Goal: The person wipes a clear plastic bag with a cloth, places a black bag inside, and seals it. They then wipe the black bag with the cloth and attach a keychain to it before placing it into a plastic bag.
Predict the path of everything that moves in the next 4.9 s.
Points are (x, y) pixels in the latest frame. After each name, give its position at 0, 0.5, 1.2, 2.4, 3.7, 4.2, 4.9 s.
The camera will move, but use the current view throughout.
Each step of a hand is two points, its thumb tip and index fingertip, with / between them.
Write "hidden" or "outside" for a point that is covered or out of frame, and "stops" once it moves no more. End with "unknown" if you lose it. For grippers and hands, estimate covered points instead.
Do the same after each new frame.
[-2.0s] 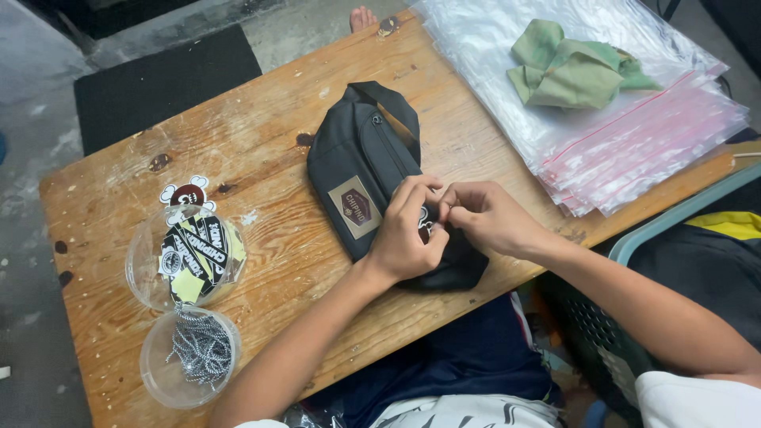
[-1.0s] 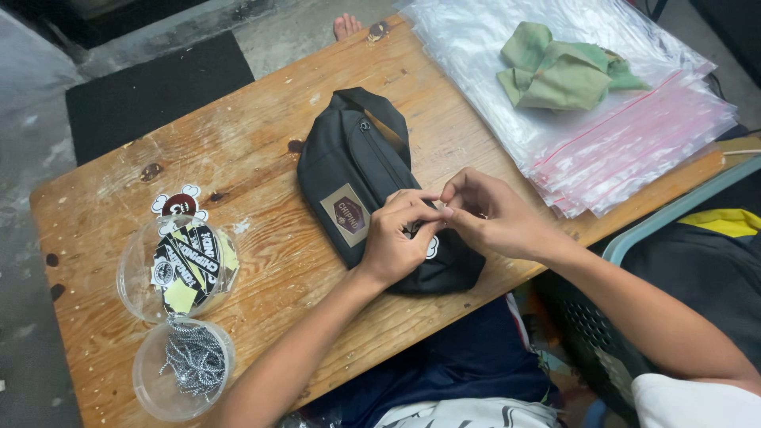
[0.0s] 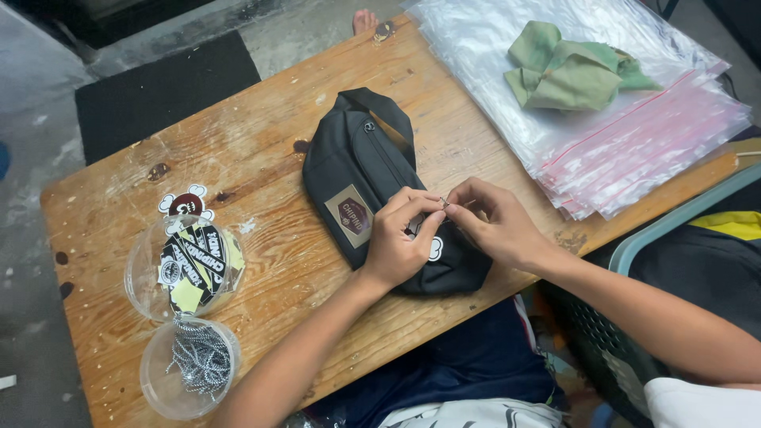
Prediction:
left hand: (443, 210)/(443, 214) (440, 212)/(439, 218) (442, 220)/(439, 225) (442, 216)/(445, 219) (442, 218)/(442, 221) (442, 225)/(441, 227) (435, 221)/(436, 228)
right hand: (448, 210)/(445, 204) (445, 214)/(439, 208) (448, 219)/(438, 219) (448, 222)/(449, 219) (451, 222)/(453, 227) (450, 222)/(453, 234) (440, 228)/(442, 225)

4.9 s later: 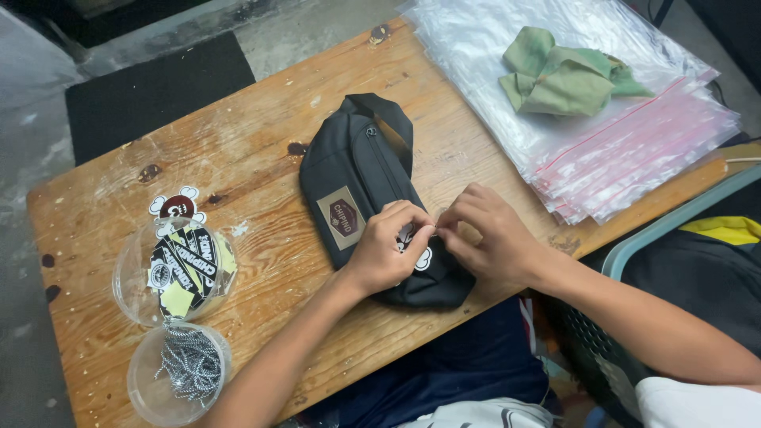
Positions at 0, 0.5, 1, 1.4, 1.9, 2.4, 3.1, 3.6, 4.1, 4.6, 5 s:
black waist bag with brown patch: (372, 200) (369, 203) (366, 202) (367, 203) (366, 204) (366, 204) (366, 205) (367, 206) (369, 206) (356, 222) (362, 225)
skull-and-crossbones keychain tag: (411, 245) (410, 246) (415, 249) (414, 246) (417, 250) (415, 250) (414, 249) (414, 250) (396, 252) (375, 258) (329, 274)
left hand: (430, 224)/(432, 231) (425, 226)/(424, 232) (433, 230)/(429, 231) (429, 226)/(428, 231) (431, 228)/(429, 231) (428, 230)/(424, 234) (428, 226)/(427, 235) (424, 231)/(420, 238) (420, 290)/(418, 289) (421, 340)/(404, 328) (308, 314)/(306, 296)
right hand: (435, 232)/(438, 228) (432, 236)/(435, 238) (440, 233)/(442, 234) (432, 239)/(443, 236) (442, 232)/(442, 233) (437, 231)/(438, 227) (428, 234)/(445, 230) (440, 235)/(449, 233) (420, 198)/(425, 179) (368, 161)/(324, 115) (451, 208)/(421, 147)

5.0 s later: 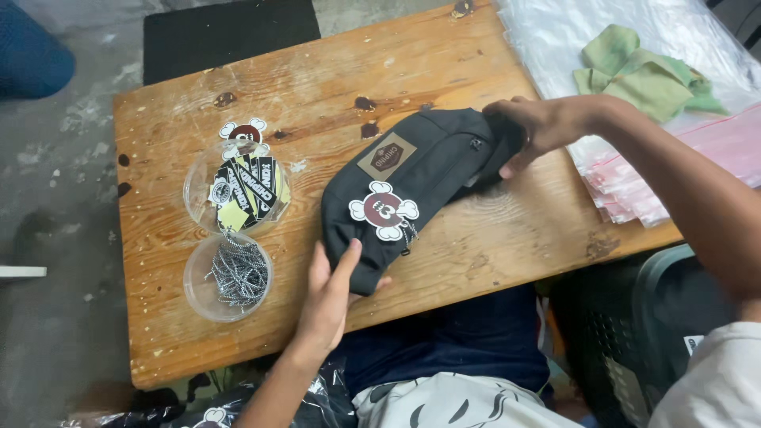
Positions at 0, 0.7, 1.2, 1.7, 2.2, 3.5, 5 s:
black waist bag with brown patch: (416, 178) (440, 159) (451, 139) (445, 204) (465, 224) outside (699, 310)
skull-and-crossbones keychain tag: (384, 210) (389, 177) (391, 165) (391, 226) (405, 232) (716, 370) (694, 361)
green cloth: (642, 77) (642, 77) (642, 77) (642, 77) (642, 77) (642, 77) (526, 130)
left hand: (358, 242)/(354, 230) (348, 205)/(356, 186) (353, 193)/(350, 170) (352, 228)/(338, 226) (404, 236)/(382, 227) (706, 366)/(721, 299) (439, 215)/(432, 210)
right hand: (506, 177)/(485, 118) (544, 145)/(552, 123) (554, 102)/(566, 90) (534, 212)/(550, 206) (516, 233)/(518, 214) outside (542, 141)/(537, 92)

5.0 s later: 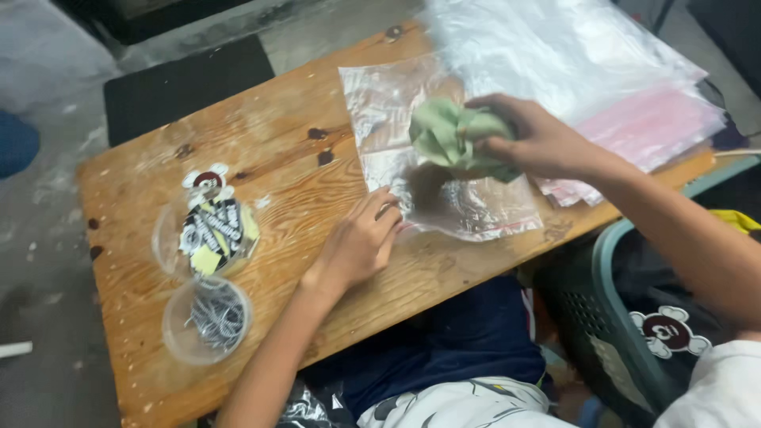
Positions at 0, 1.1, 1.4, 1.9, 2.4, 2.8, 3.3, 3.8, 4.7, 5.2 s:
green cloth: (461, 138) (383, 243) (346, 187) (325, 185) (404, 73) (386, 144) (384, 230) (425, 233) (365, 276) (316, 120)
clear plastic zip bag: (430, 152) (376, 181) (379, 183) (376, 178) (387, 185) (386, 185) (387, 182) (386, 184) (377, 177) (379, 182)
left hand: (402, 227)/(395, 223) (353, 250)/(326, 184) (378, 279)/(315, 198) (378, 276)/(310, 204) (376, 277)/(342, 219) (374, 283)/(344, 222) (377, 286)/(343, 221) (376, 284)/(343, 223) (344, 265)/(318, 199) (372, 274)/(316, 212)
right hand: (476, 146)/(465, 102) (397, 259)/(368, 251) (337, 212)/(321, 199) (319, 224)/(310, 202) (392, 77)/(390, 59) (383, 167)/(358, 145) (387, 250)/(362, 217) (430, 259)/(401, 217) (360, 300)/(343, 284) (296, 130)/(292, 111)

